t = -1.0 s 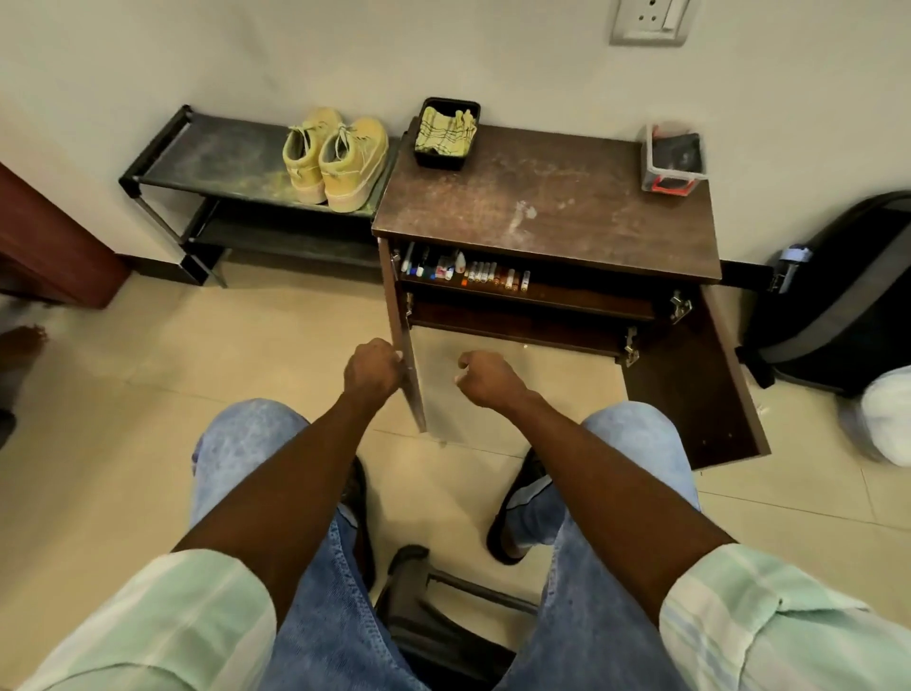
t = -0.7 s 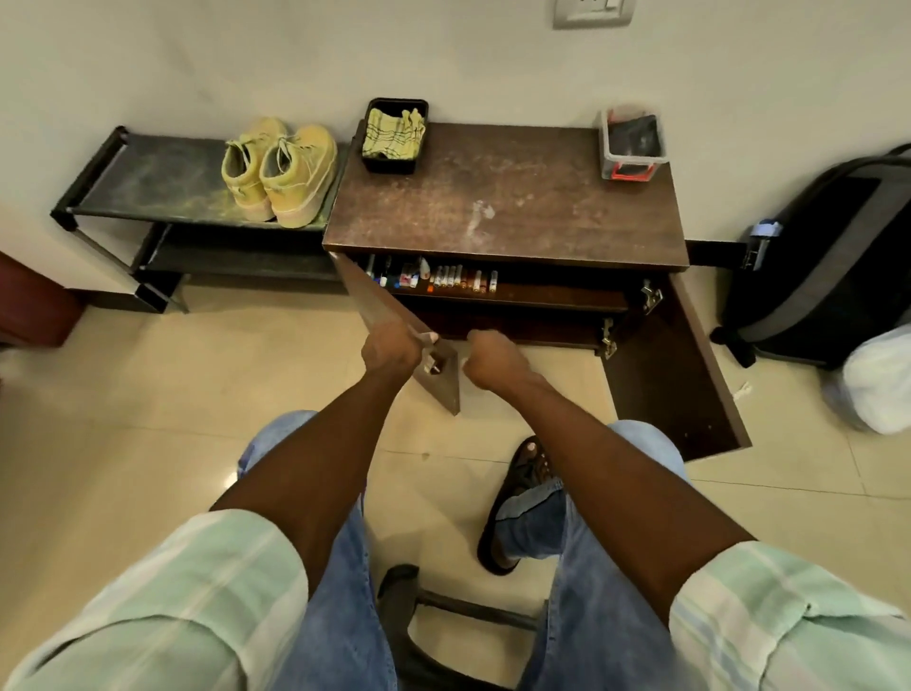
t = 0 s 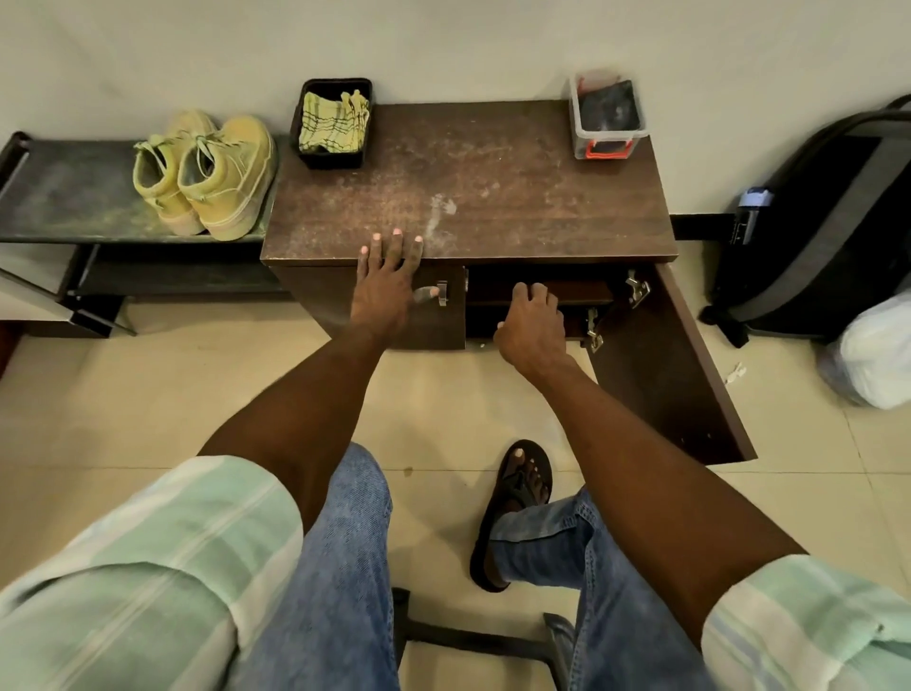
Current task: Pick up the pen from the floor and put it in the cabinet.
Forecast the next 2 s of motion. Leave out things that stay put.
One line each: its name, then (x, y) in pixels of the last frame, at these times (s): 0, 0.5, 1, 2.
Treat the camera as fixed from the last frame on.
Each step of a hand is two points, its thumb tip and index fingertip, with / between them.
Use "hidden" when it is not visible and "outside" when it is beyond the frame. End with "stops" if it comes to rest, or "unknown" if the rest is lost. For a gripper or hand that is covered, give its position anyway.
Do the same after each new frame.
brown wooden cabinet door: (670, 370) (670, 370) (647, 386) (551, 305)
left hand: (434, 287)/(414, 237) (551, 372)/(554, 313) (581, 430)/(585, 374) (457, 341)/(447, 275)
right hand: (502, 326)/(522, 287) (640, 338)/(664, 312) (693, 438)/(685, 421) (517, 320)/(529, 258)

